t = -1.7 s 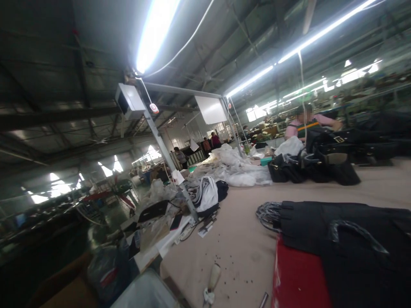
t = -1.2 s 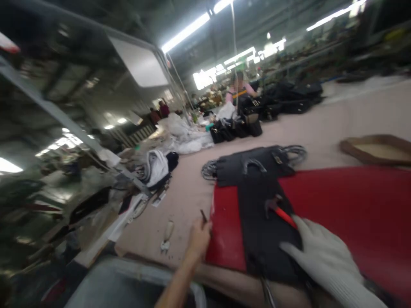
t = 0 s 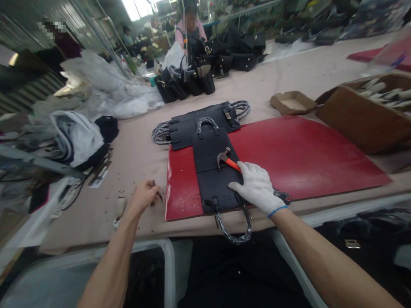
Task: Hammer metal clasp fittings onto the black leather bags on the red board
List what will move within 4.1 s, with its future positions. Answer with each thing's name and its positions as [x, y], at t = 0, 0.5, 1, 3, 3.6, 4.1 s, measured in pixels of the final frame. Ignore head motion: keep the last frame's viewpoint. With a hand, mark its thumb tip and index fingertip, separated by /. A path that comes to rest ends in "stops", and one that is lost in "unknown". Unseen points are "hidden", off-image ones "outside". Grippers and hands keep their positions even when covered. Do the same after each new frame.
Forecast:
claw hammer with orange and black handle: [239, 169] [238, 169] [239, 169] [258, 203] [291, 170] [321, 165]
flat metal chisel: [152, 184] [152, 193] stops
thin metal hole punch: [159, 194] [212, 188] [215, 190] hidden [227, 193] [228, 195]
left hand: [163, 186]/[159, 189] [217, 186]/[214, 187] [218, 187]/[216, 188] [225, 195]/[230, 195] [227, 195]/[230, 198] [228, 196]/[231, 198]
right hand: [232, 181]/[240, 163] [232, 180]/[240, 164] [232, 181]/[240, 163] [274, 202]/[281, 208] [298, 183]/[302, 189] [283, 176]/[284, 168]

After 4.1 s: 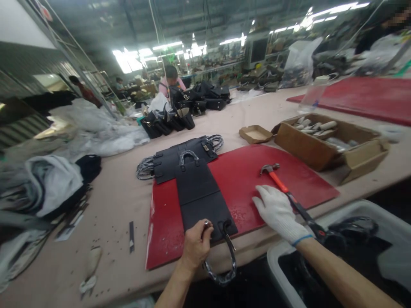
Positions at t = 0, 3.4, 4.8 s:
black leather bag panel with handles: [180, 155] [180, 155] [188, 181]
thin metal hole punch: [207, 225] [154, 220] [154, 220]
left hand: [207, 226]/[211, 228] [123, 237]/[126, 235] [219, 214]/[218, 213]
right hand: [254, 198]/[254, 189] [217, 208]/[217, 197] unknown

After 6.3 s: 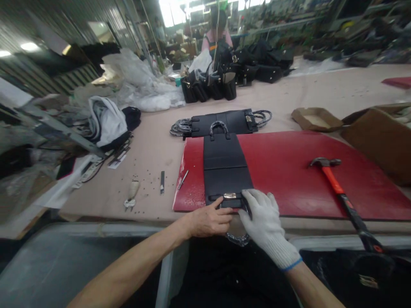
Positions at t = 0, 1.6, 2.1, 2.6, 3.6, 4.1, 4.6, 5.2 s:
punch tool wrapped in white tape: [132, 193] [132, 193] [145, 189] [158, 189] [202, 196] [203, 196] [201, 199] [205, 192]
left hand: [226, 227]/[223, 229] [139, 194]/[130, 197] [154, 190]/[150, 186] [172, 189]/[168, 187] [212, 197]/[209, 193] [212, 197]/[211, 193] [210, 199]/[209, 195] [214, 195]/[214, 190]
right hand: [245, 206]/[244, 193] [234, 208]/[233, 188] stops

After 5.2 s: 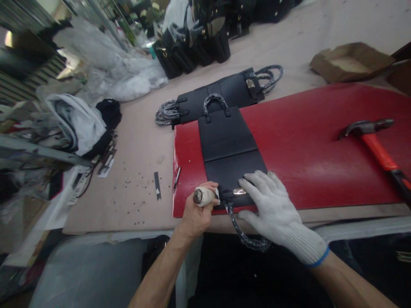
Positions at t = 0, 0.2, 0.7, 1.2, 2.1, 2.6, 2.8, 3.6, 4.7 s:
claw hammer with orange and black handle: [385, 161] [385, 161] [401, 170] [391, 209] [331, 174] [312, 162] [325, 176] stops
punch tool wrapped in white tape: [205, 197] [211, 193] [214, 189] [217, 186] [223, 188] [216, 188] [214, 191] [244, 187] [245, 195]
left hand: [218, 197]/[217, 192] [220, 197]/[221, 190] [222, 198]/[223, 189] [223, 197]/[224, 194] [223, 196]/[224, 194] [221, 197]/[222, 194] [222, 200]/[223, 192] [258, 190]/[252, 183] [258, 195]/[255, 189]
right hand: [244, 206]/[242, 181] [257, 207]/[253, 183] outside [395, 243]/[359, 221] unknown

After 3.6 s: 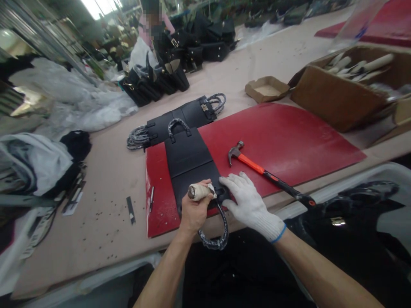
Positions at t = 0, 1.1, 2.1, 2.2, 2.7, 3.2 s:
punch tool wrapped in white tape: [201, 192] [204, 198] [204, 196] [204, 195] [208, 189] [214, 184]
left hand: [212, 192]/[208, 187] [214, 196]/[211, 192] [213, 195]/[212, 189] [213, 194]/[212, 189] [216, 194]/[215, 187] [218, 193]/[218, 191]
right hand: [227, 198]/[220, 180] [229, 196]/[222, 179] [230, 194]/[224, 178] [229, 194]/[223, 178] [260, 181]/[262, 167] [277, 188]/[271, 179]

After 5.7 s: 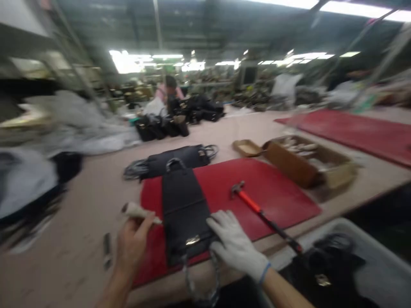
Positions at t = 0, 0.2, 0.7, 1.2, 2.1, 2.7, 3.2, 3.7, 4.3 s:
flat metal chisel: [107, 251] [107, 251] [107, 251] [107, 251] [107, 251] [107, 251] [107, 251] [101, 249] [121, 241]
punch tool wrapped in white tape: hidden [94, 224] [62, 250] [59, 259] stops
right hand: [212, 244]/[206, 224] [211, 234]/[205, 218] [210, 235]/[205, 219] [211, 238]/[204, 220] unknown

